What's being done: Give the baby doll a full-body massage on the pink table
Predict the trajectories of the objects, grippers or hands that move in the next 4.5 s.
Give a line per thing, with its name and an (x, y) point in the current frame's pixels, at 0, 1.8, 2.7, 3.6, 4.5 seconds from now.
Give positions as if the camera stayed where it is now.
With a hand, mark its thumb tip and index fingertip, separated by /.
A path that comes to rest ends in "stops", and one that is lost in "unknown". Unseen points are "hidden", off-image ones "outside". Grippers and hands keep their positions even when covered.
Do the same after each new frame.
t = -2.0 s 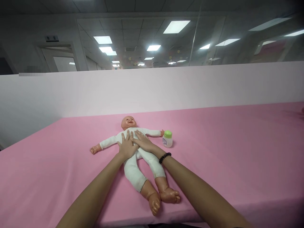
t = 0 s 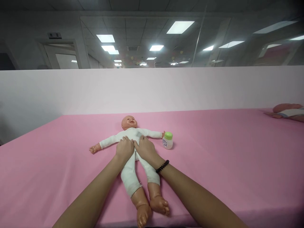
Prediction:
left hand: (131, 140)/(129, 140) (133, 138)/(128, 135) (132, 139)/(128, 135) (131, 139)/(128, 133) (124, 139)/(123, 132)
right hand: (135, 140)/(142, 137) (135, 139)/(143, 135) (133, 139)/(139, 131) (133, 140)/(138, 131) (144, 136)/(146, 130)

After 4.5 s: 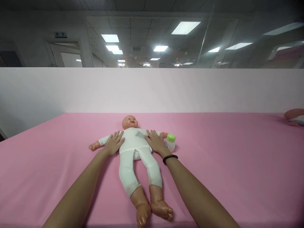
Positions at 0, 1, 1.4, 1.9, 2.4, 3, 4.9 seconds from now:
small bottle with green cap: (171, 142) (183, 145) stops
left hand: (124, 139)/(124, 132) (107, 133)/(106, 132) (121, 138)/(126, 132) (110, 135)/(109, 132) (121, 141)/(126, 136) (108, 134)/(107, 131) (109, 132)/(106, 131)
right hand: (145, 136)/(147, 131) (160, 133)/(165, 128) (146, 139)/(141, 132) (159, 131)/(161, 129) (144, 142)/(140, 134) (159, 131)/(161, 129) (158, 130)/(162, 128)

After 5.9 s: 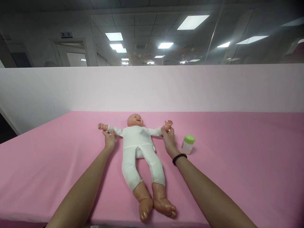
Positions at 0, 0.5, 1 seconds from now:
left hand: (115, 131)/(111, 128) (122, 134)/(121, 128) (119, 132)/(117, 128)
right hand: (161, 129)/(165, 125) (153, 132)/(153, 126) (159, 130)/(163, 126)

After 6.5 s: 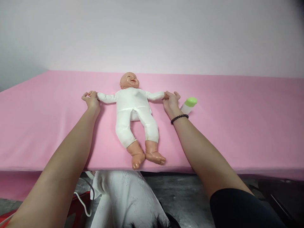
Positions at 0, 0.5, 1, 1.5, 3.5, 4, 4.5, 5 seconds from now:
left hand: (96, 93)/(87, 94) (101, 90)/(98, 86) (114, 95)/(112, 94) (111, 93)/(107, 84) (109, 116)/(113, 114) (96, 83)/(92, 82) (100, 90)/(101, 90) (99, 88)/(97, 88)
right hand: (166, 93)/(173, 93) (159, 91)/(165, 85) (152, 90)/(152, 86) (152, 90)/(155, 86) unknown

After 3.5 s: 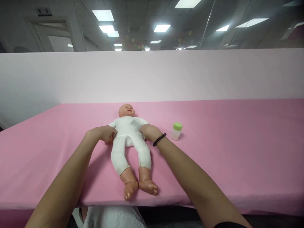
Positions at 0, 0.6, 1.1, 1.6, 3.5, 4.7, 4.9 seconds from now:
left hand: (107, 143)/(111, 140) (99, 113)/(96, 113) (102, 119)/(102, 118) (101, 117)/(99, 117) (113, 120)/(110, 120) (108, 120)/(108, 118) (108, 114)/(108, 114)

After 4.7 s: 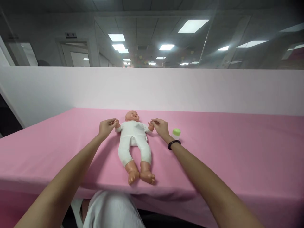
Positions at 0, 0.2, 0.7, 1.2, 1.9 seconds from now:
left hand: (116, 122)/(117, 121) (116, 118)/(116, 118) (118, 124)/(118, 126) (110, 128)/(104, 121) (115, 142)/(112, 139)
right hand: (152, 122)/(151, 122) (151, 118)/(149, 119) (150, 124)/(149, 125) (163, 128)/(163, 127) (158, 139)/(162, 133)

